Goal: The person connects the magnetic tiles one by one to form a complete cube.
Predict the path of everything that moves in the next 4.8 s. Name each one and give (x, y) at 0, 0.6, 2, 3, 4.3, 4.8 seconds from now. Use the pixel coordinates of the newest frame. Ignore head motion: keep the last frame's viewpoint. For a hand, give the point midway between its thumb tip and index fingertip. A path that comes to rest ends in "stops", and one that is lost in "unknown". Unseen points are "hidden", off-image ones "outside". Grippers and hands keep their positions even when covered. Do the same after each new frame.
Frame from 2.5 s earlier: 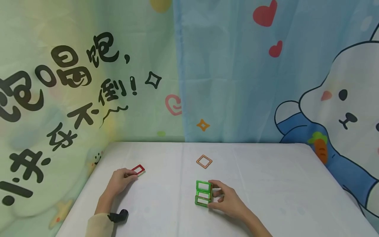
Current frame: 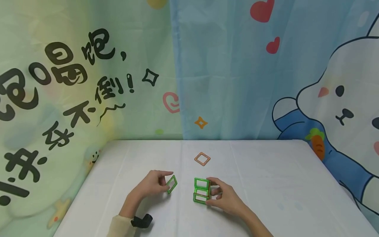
red and green square magnetic tile: (171, 184) (175, 185) (187, 189) (194, 188) stops
left hand: (184, 176) (190, 178) (202, 181) (209, 181) (209, 183) (210, 185)

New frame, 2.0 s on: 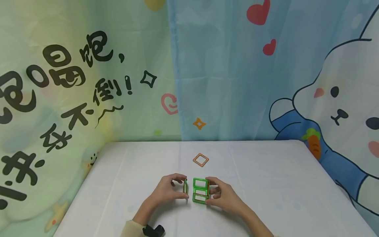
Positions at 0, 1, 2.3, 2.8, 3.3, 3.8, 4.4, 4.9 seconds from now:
left hand: (200, 182) (207, 181) (208, 184) stops
right hand: (216, 184) (216, 183) (217, 183) (216, 183) (218, 172) (219, 156) (215, 159) (215, 159)

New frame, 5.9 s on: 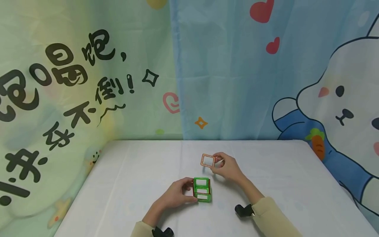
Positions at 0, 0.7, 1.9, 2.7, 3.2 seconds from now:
orange square magnetic tile: (208, 161) (205, 176) (202, 184) stops
right hand: (223, 159) (220, 173) (218, 180) stops

